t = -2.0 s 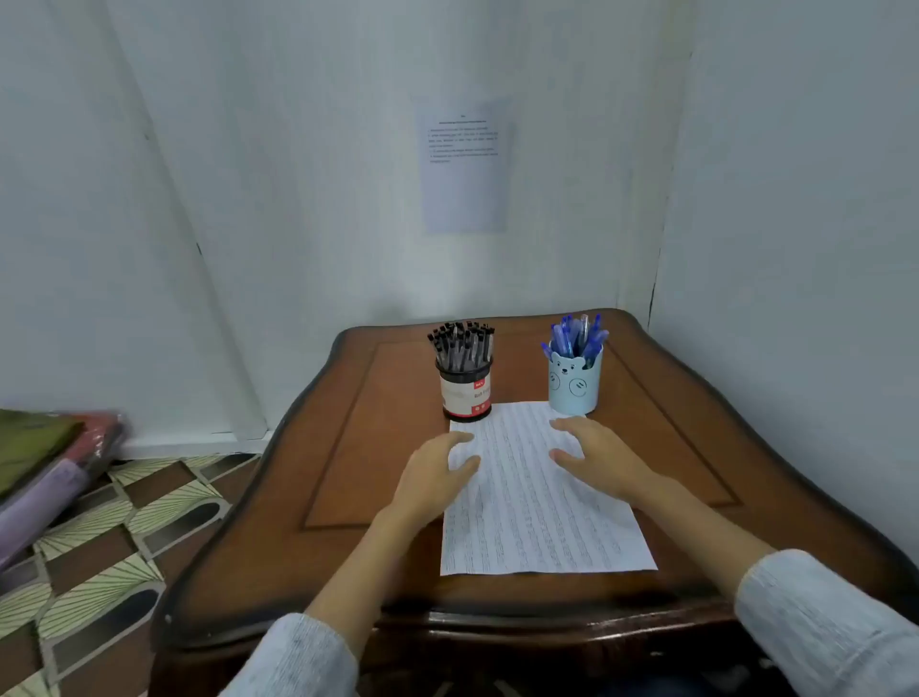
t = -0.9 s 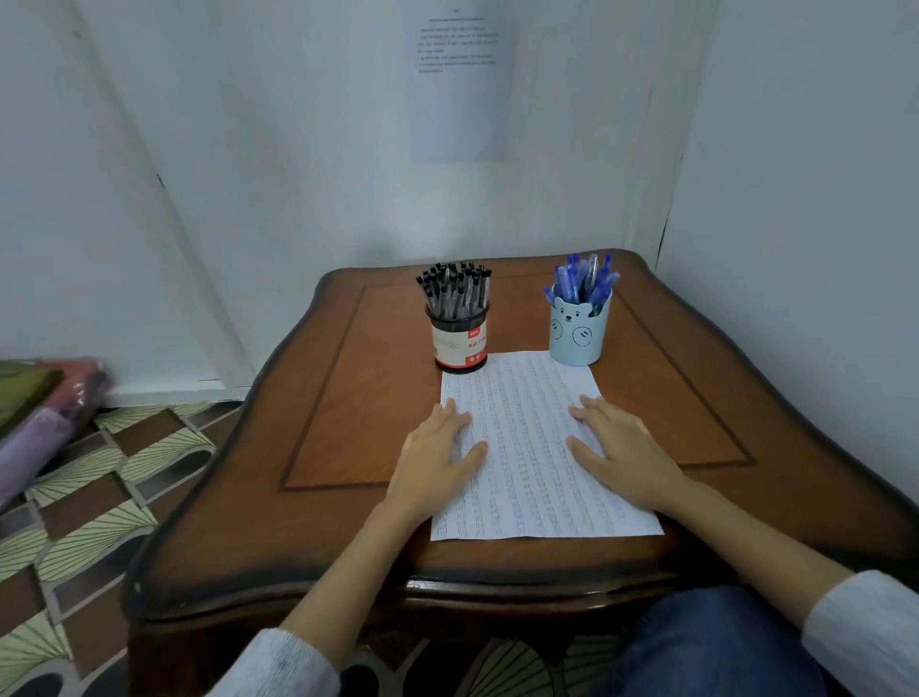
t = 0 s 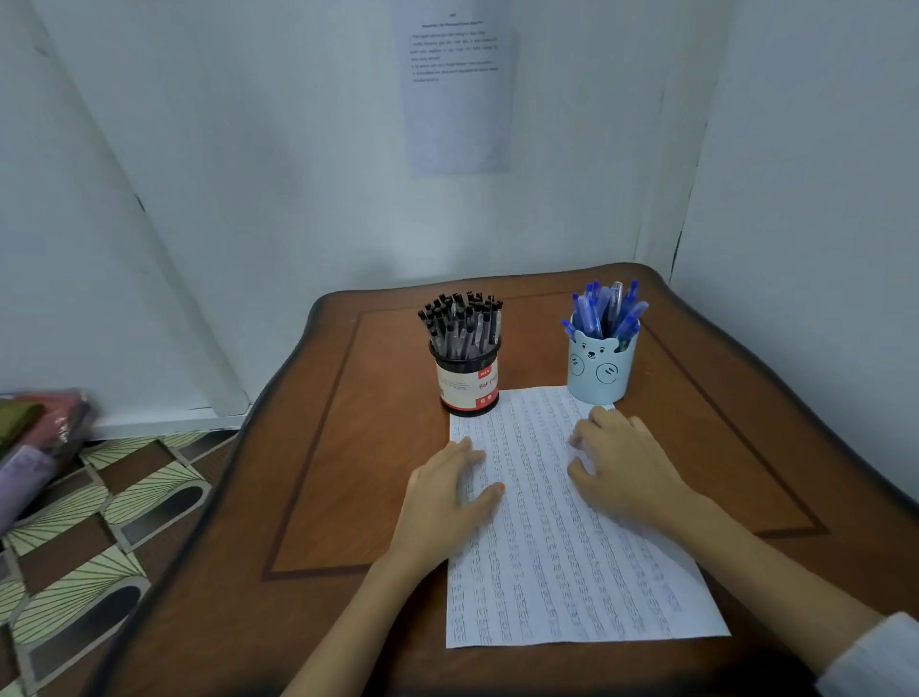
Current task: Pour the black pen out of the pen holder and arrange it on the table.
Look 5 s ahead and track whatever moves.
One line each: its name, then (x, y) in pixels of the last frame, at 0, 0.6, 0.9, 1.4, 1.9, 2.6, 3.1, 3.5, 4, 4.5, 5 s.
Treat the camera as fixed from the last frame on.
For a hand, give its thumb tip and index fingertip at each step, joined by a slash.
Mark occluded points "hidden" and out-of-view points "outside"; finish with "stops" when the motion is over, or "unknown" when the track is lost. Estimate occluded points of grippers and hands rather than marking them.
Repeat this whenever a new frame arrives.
black mesh pen holder: (467, 382) (468, 382) (451, 388) (374, 420) (367, 457) (340, 473) (261, 458) (242, 439) (245, 421) (224, 410) (234, 409)
bunch of black pens: (462, 326) (462, 328) (448, 331) (415, 409) (400, 450) (370, 472) (372, 459) (358, 464) (347, 485) (344, 493) (345, 475)
left hand: (500, 478)/(486, 442) (494, 383)/(437, 331) (480, 387)/(423, 335) (391, 453)/(385, 375) (372, 493)/(377, 417) (347, 504)/(352, 425) (266, 499)/(267, 422) (259, 481)/(232, 403) (278, 455)/(224, 389) (271, 440)/(188, 381) (280, 433)/(196, 381)
right hand: (567, 443)/(565, 432) (527, 433)/(523, 408) (529, 432)/(525, 411) (486, 445)/(495, 371) (383, 509)/(381, 359) (363, 507)/(351, 377) (385, 498)/(374, 403) (364, 496)/(363, 407) (342, 536)/(337, 425) (329, 556)/(337, 432) (340, 519)/(348, 419)

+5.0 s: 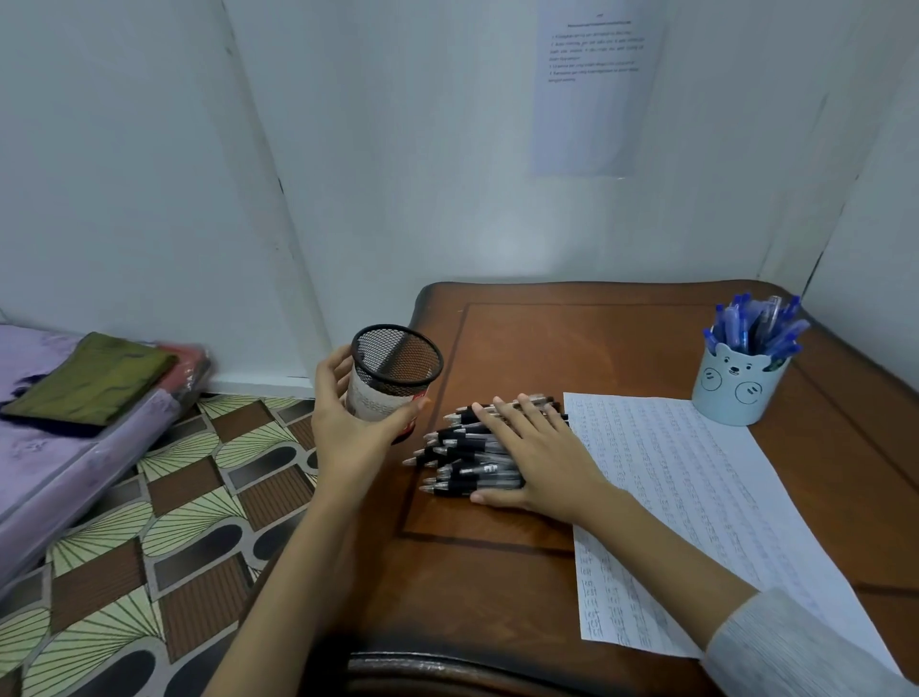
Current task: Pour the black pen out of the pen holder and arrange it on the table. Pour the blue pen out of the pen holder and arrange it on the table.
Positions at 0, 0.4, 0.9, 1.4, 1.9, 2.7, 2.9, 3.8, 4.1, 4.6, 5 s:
black mesh pen holder: (391, 375) (397, 367) (412, 364) (494, 350) (569, 335) (581, 337) stops
bunch of black pens: (481, 453) (477, 418) (484, 424) (503, 419) stops
light blue bear pen holder: (737, 385) (737, 385) (737, 385) (737, 385) (737, 385) (737, 385) (737, 385) (843, 389) (913, 424) outside outside
bunch of blue pens: (755, 326) (755, 326) (755, 326) (755, 326) (755, 326) (755, 326) (755, 326) (812, 352) (846, 402) (854, 448) (867, 468)
left hand: (426, 403)/(360, 345) (431, 392)/(366, 339) (448, 385)/(379, 334) (527, 367)/(460, 315) (591, 339)/(536, 307) (597, 352)/(541, 304) (654, 394)/(636, 362) (689, 451)/(649, 414) (691, 449)/(650, 418) (914, 471)/(839, 377) outside/(870, 440)
right hand: (469, 494)/(476, 400) (460, 457)/(475, 378) (474, 465)/(487, 374) (621, 440)/(634, 395) (649, 450)/(654, 415) (656, 450)/(656, 421) (726, 439)/(711, 425) (796, 411)/(857, 355) (869, 454)/outside outside (911, 529)/outside

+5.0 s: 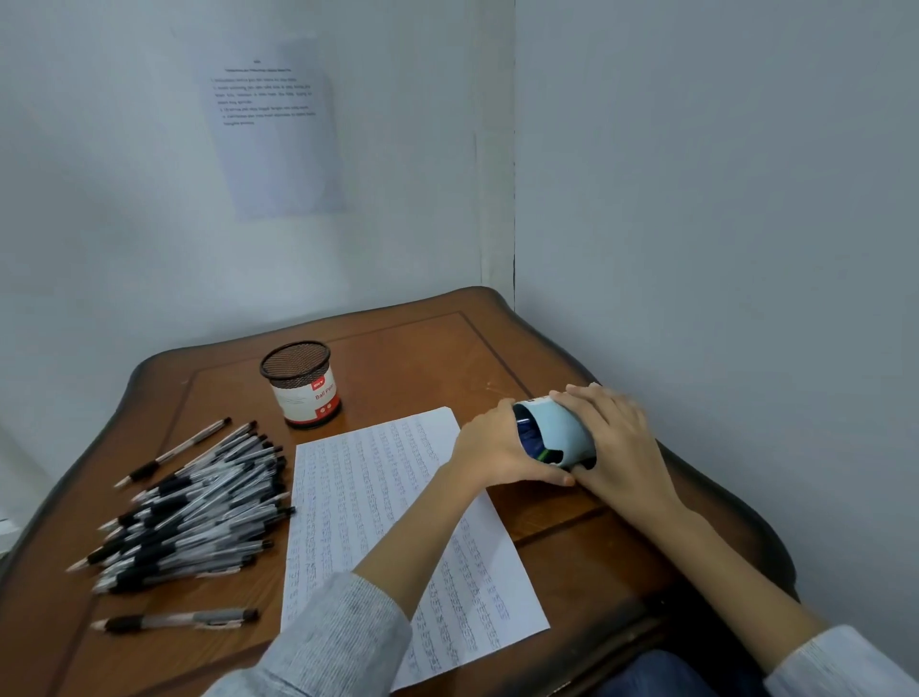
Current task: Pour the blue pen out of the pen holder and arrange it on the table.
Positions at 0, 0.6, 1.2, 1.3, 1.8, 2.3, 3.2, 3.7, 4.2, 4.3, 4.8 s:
light blue bear pen holder: (557, 433) (584, 428) (613, 417) (628, 415) (665, 404) (640, 391) (432, 360) (427, 353) stops
bunch of blue pens: (528, 434) (541, 450) (566, 452) (567, 454) (571, 459) (557, 464) stops
left hand: (573, 475)/(525, 411) (542, 477)/(526, 419) (573, 475)/(546, 414) (573, 476)/(545, 415) (582, 482)/(550, 416) (536, 452)/(509, 405) (395, 459)/(375, 431) (394, 458)/(374, 429) (357, 457)/(363, 446) (357, 474)/(364, 462) (365, 534)/(343, 482)
right hand: (561, 471)/(559, 395) (601, 458)/(587, 388) (643, 445)/(618, 378) (662, 444)/(638, 377) (651, 441)/(686, 374) (617, 425)/(666, 358) (414, 375)/(451, 336) (427, 391)/(462, 349) (425, 455)/(418, 420) (420, 476)/(418, 440) (421, 505)/(430, 449)

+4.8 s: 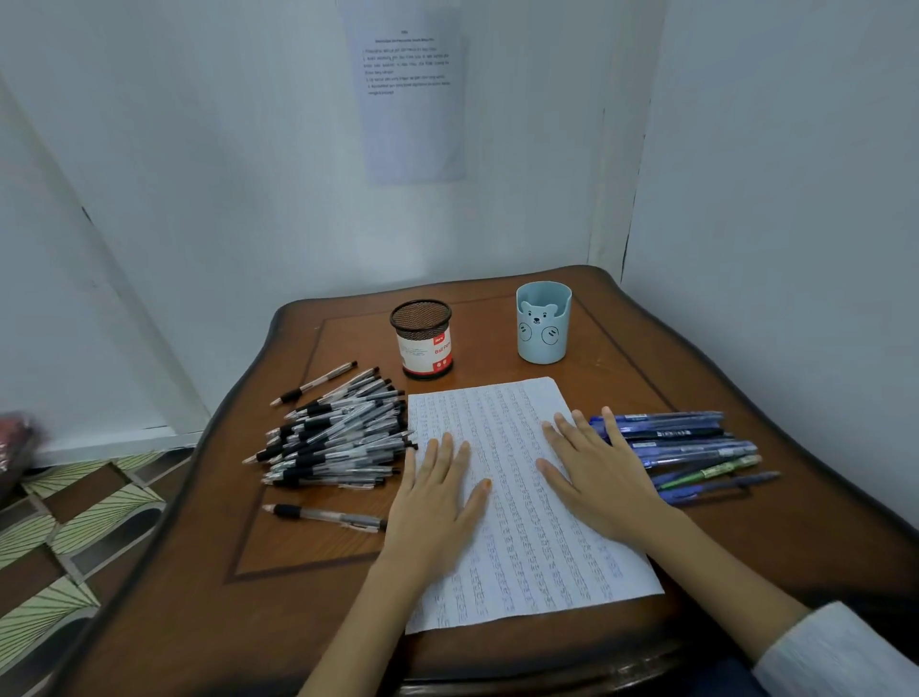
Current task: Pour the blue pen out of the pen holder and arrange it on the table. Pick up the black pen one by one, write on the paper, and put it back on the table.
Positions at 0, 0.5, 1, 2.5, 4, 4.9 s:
clear pen with black grip: (326, 516) (326, 516) (326, 516) (659, 470) (657, 484) (663, 482)
left hand: (484, 477)/(463, 429) (461, 460)/(442, 419) (313, 473)/(310, 439) (542, 495)/(519, 444) (583, 545)/(544, 465) (583, 544)/(544, 466)
right hand: (544, 457)/(543, 413) (550, 447)/(557, 412) (379, 490)/(386, 476) (644, 416)/(597, 432) (610, 494)/(642, 513) (617, 494)/(641, 511)

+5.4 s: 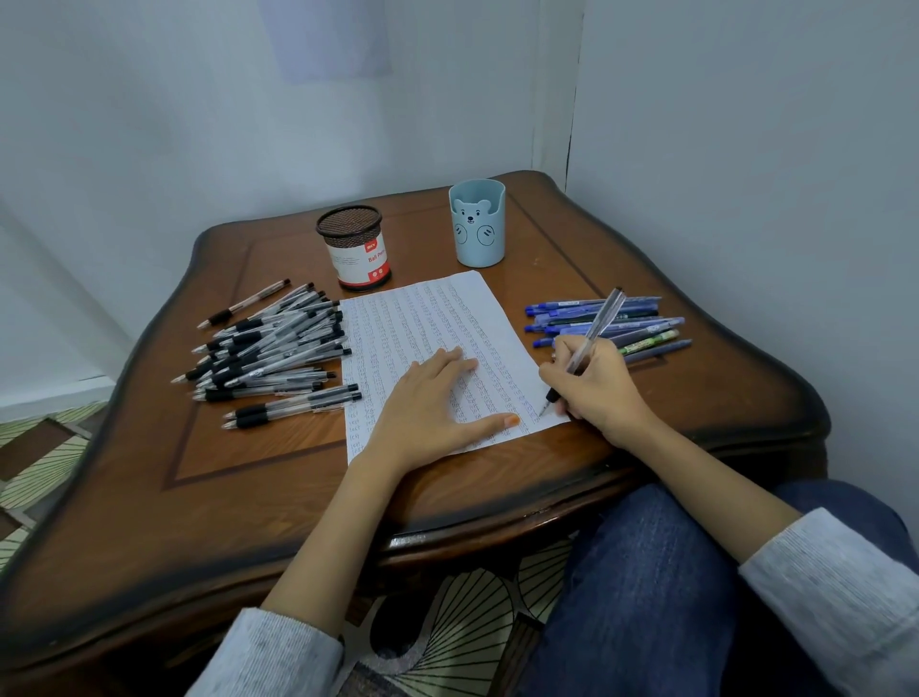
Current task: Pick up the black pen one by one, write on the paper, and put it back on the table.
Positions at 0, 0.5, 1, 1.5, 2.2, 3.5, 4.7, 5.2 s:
clear pen with black grip: (583, 352) (569, 371) (554, 358) (459, 290) (423, 260) (440, 265) stops
clear pen with black grip: (292, 402) (292, 402) (292, 402) (292, 402) (292, 402) (315, 395) (570, 328) (586, 374)
left hand: (511, 415)/(477, 356) (463, 375)/(466, 353) (428, 383)/(422, 365) (422, 357)/(409, 329) (427, 348)/(407, 311) (285, 392)/(277, 358) (503, 416)/(482, 365) (509, 421)/(484, 366)
right hand: (542, 366)/(563, 382) (549, 323)/(525, 332) (536, 328)/(518, 334) (453, 287)/(454, 297) (419, 263)/(428, 266) (331, 391)/(334, 391) (575, 304)/(524, 340) (576, 313)/(538, 393)

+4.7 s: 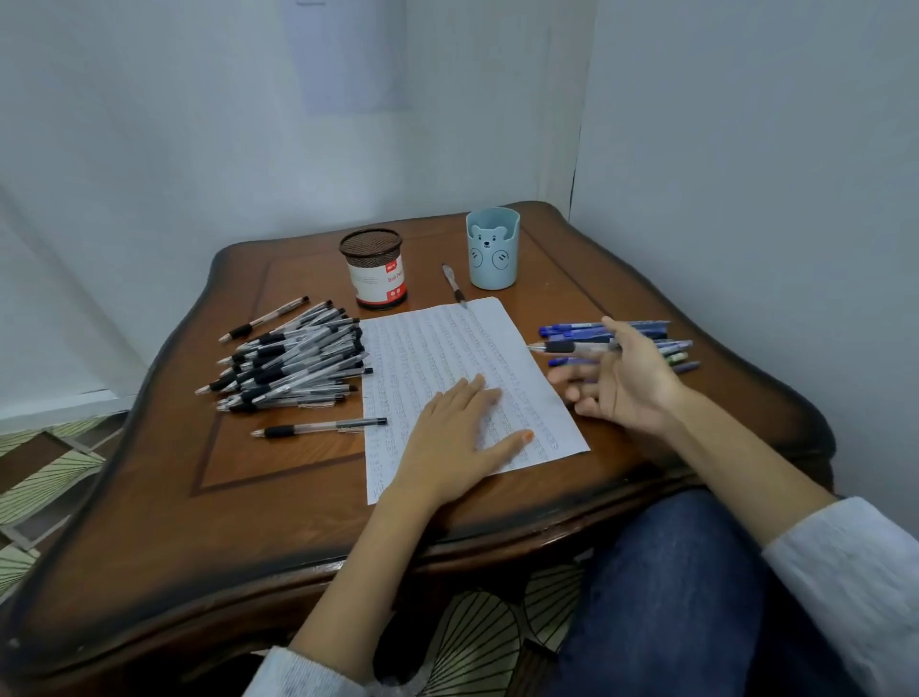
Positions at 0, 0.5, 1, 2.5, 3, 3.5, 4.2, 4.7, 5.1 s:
clear pen with black grip: (589, 346) (607, 389) (611, 386) (610, 390) (612, 388) (593, 387) (553, 370) (480, 304) (451, 278)
left hand: (526, 429)/(502, 380) (532, 434)/(503, 382) (537, 440)/(504, 383) (538, 442)/(505, 383) (538, 443)/(504, 383) (512, 414)/(490, 380) (493, 405)/(488, 382) (456, 357)/(434, 329) (458, 357)/(435, 319)
right hand: (593, 324)/(543, 357) (596, 332)/(560, 406) (548, 385)/(580, 416) (567, 406)/(590, 424) (569, 403)/(587, 420) (581, 345)/(548, 355) (530, 347)/(530, 342) (473, 313)/(478, 301) (446, 290)/(449, 290)

